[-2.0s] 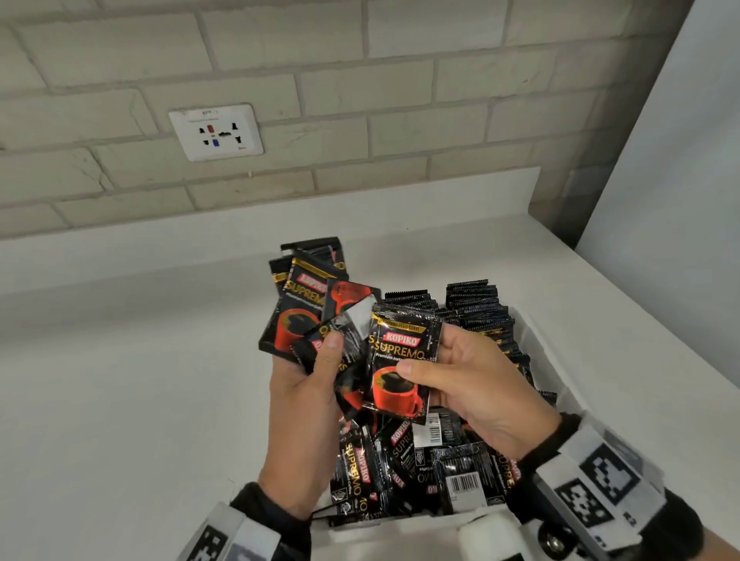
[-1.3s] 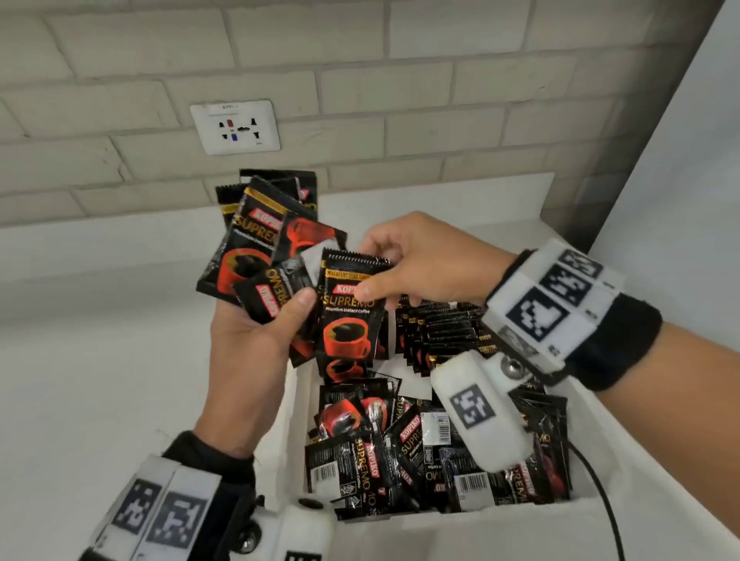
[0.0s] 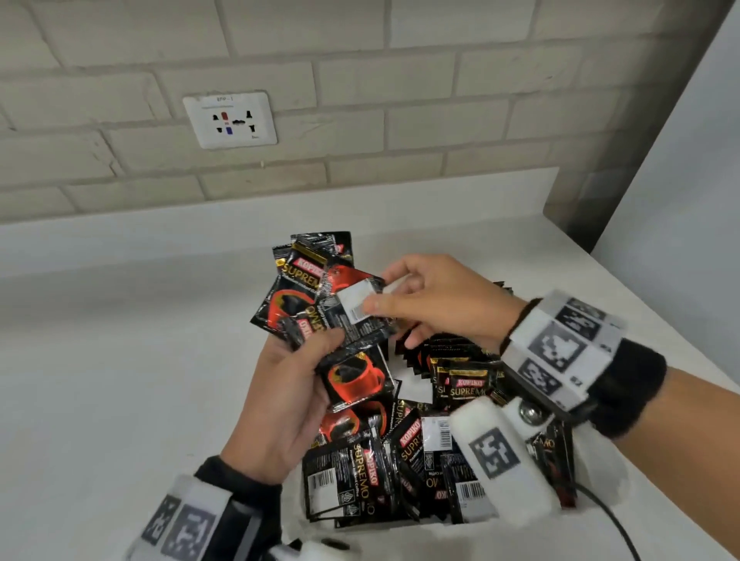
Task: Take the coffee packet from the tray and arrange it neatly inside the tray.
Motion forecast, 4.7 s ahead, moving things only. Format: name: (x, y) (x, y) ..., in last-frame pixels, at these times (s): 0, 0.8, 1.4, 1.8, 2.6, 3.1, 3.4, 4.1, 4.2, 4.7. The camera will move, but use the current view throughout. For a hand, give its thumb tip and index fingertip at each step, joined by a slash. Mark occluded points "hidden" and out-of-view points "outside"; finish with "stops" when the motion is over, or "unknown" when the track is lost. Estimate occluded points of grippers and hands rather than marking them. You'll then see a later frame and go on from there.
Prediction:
bunch of black Kopiko coffee packets: (306, 291) (343, 305) (364, 317) (364, 312) (331, 302) (349, 282) (345, 286) (343, 285) (349, 284) (334, 298)
small stack of black Kopiko coffee packets: (355, 368) (383, 380) (374, 409) (375, 405) (367, 364) (412, 325) (407, 328) (418, 352) (410, 366) (456, 344)
left hand: (350, 333)/(350, 303) (367, 331)/(372, 310) (385, 355)/(388, 344) (388, 352)/(391, 339) (352, 324)/(361, 309) (380, 303)/(389, 276) (390, 317)/(391, 287) (371, 310)/(387, 295) (374, 311)/(389, 296) (343, 307)/(354, 304)
right hand: (358, 303)/(370, 290) (469, 300)/(466, 271) (498, 353)/(467, 363) (500, 355)/(476, 369) (478, 327)/(480, 289) (423, 325)/(439, 295) (414, 339)/(424, 297) (413, 337)/(414, 294) (404, 350)/(401, 313) (456, 327)/(446, 307)

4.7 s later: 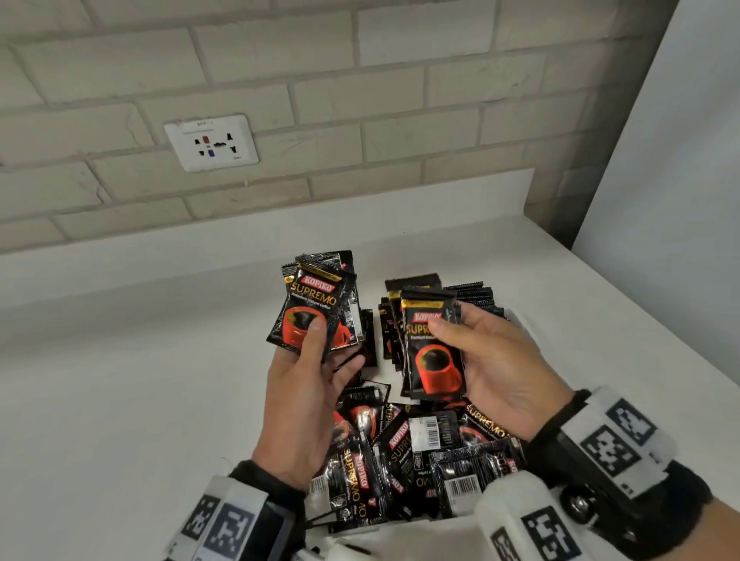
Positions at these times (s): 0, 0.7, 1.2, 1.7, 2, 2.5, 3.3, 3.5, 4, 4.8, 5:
bunch of black Kopiko coffee packets: (314, 308) (355, 329) (327, 336) (368, 341) (366, 369) (232, 280) (243, 317) (263, 333) (310, 353) (365, 349) (393, 355)
small stack of black Kopiko coffee packets: (431, 345) (405, 355) (415, 340) (402, 341) (408, 364) (365, 311) (324, 366) (326, 367) hidden hidden hidden
left hand: (324, 316)/(335, 313) (390, 378)/(384, 332) (342, 362)/(340, 343) (380, 343)/(389, 344) (377, 367)/(390, 357) (259, 289)/(263, 275) (253, 313)/(260, 316) (272, 328)/(281, 326) (320, 346)/(325, 336) (391, 352)/(373, 321) (405, 368)/(393, 336)
right hand: (430, 328)/(420, 309) (394, 329)/(380, 324) (414, 317)/(406, 311) (392, 327)/(375, 329) (376, 368)/(371, 342) (360, 314)/(357, 290) (329, 370)/(322, 339) (327, 365)/(325, 332) (338, 330)/(343, 332) (371, 346)/(389, 342) (409, 347)/(418, 357)

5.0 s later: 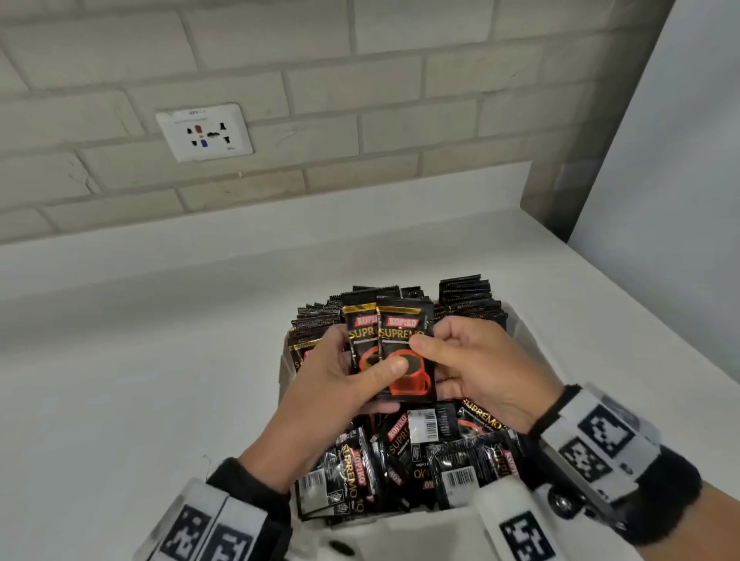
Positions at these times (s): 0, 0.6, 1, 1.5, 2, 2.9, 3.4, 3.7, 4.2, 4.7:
bunch of black Kopiko coffee packets: (391, 348) (401, 357) (466, 328) (440, 358) (419, 348) (340, 304) (328, 359) (324, 369) (328, 358) (331, 362)
left hand: (403, 361)/(391, 328) (395, 359)/(380, 337) (361, 335)/(368, 317) (380, 349)/(371, 339) (391, 364)/(383, 307) (333, 314)/(310, 266) (296, 297)/(293, 292) (306, 290)/(311, 288) (315, 361)/(293, 304) (328, 383)/(292, 301)
right hand: (407, 339)/(416, 350) (419, 360)/(408, 353) (474, 333)/(449, 306) (451, 359)/(425, 335) (428, 340)/(412, 336) (347, 292)/(330, 267) (333, 333)/(314, 325) (341, 345)/(322, 344) (330, 368)/(326, 336) (380, 290)/(373, 274)

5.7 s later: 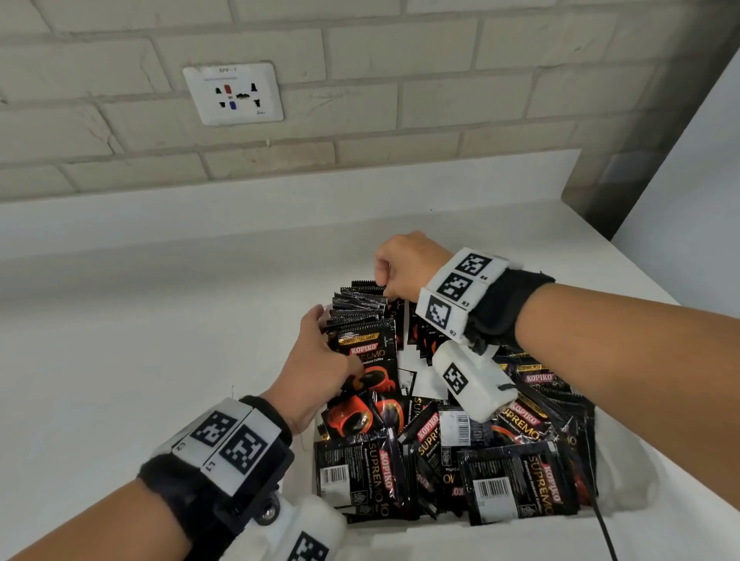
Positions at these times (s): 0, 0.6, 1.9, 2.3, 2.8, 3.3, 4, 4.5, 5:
handful of black Kopiko coffee packets, barcodes showing: (480, 465) (480, 465) (480, 465) (480, 465) (480, 465) (480, 465) (509, 477) (519, 440) (494, 356)
left hand: (366, 369)/(335, 304) (369, 367)/(340, 310) (358, 384)/(382, 275) (350, 386)/(381, 275) (345, 382)/(383, 272) (426, 387)/(428, 326) (501, 478)/(483, 413) (478, 437)/(474, 402) (484, 383)/(475, 354)
right hand: (388, 287)/(379, 281) (396, 263)/(373, 266) (393, 396)/(390, 392) (416, 426)/(386, 395) (423, 383)/(393, 403) (504, 411)/(484, 418) (528, 469)/(486, 451) (596, 388)/(563, 365) (482, 355)/(478, 319)

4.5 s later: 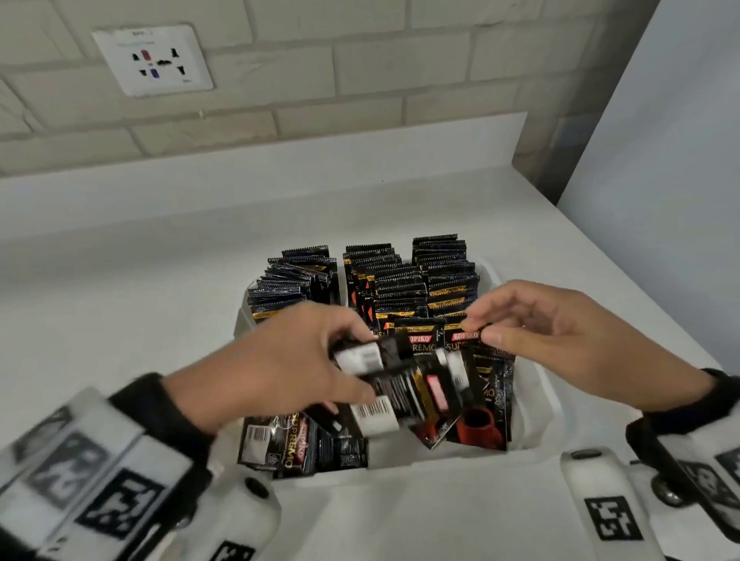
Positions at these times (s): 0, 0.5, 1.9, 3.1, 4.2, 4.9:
handful of black Kopiko coffee packets, barcodes showing: (399, 384) (374, 304) (311, 343) (260, 338) (239, 334) (106, 298)
a few black Kopiko coffee packets with red cup: hidden (403, 309) (407, 318) (433, 321) (352, 348) (327, 288)
left hand: (382, 389)/(377, 356) (382, 336)/(386, 312) (355, 352)/(365, 343) (334, 345)/(340, 321) (350, 352)/(362, 337) (181, 284)/(196, 266)
right hand: (484, 334)/(461, 316) (389, 312)/(389, 278) (403, 324)/(398, 319) (449, 353)/(431, 289) (377, 321)/(381, 244) (329, 291)/(320, 268)

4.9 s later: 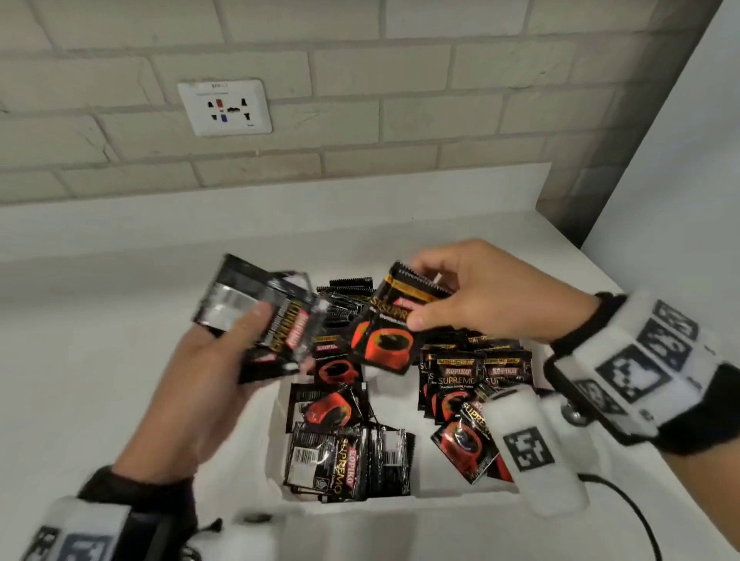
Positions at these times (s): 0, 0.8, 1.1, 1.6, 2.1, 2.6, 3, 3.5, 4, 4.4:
handful of black Kopiko coffee packets, barcodes showing: (262, 318) (216, 308) (244, 323) (326, 339) (404, 344) (421, 365) (428, 352) (417, 335) (409, 334) (393, 341)
a few black Kopiko coffee packets with red cup: (394, 318) (334, 360) (333, 360) hidden hidden hidden hidden hidden hidden hidden
left hand: (271, 308)/(280, 292) (227, 299)/(253, 296) (254, 319)/(277, 324) (350, 346)/(345, 315) (387, 356)/(393, 332) (409, 393)/(404, 355) (407, 374)/(400, 338) (424, 346)/(413, 310) (413, 342)/(396, 310) (399, 351)/(394, 318)
right hand: (394, 321)/(390, 299) (350, 348)/(348, 340) (337, 357)/(322, 321) (356, 336)/(368, 310) (450, 347)/(443, 330) (495, 375)/(481, 384) (499, 341)/(525, 277) (450, 341)/(453, 305) (419, 347)/(422, 288) (436, 430)/(414, 341)

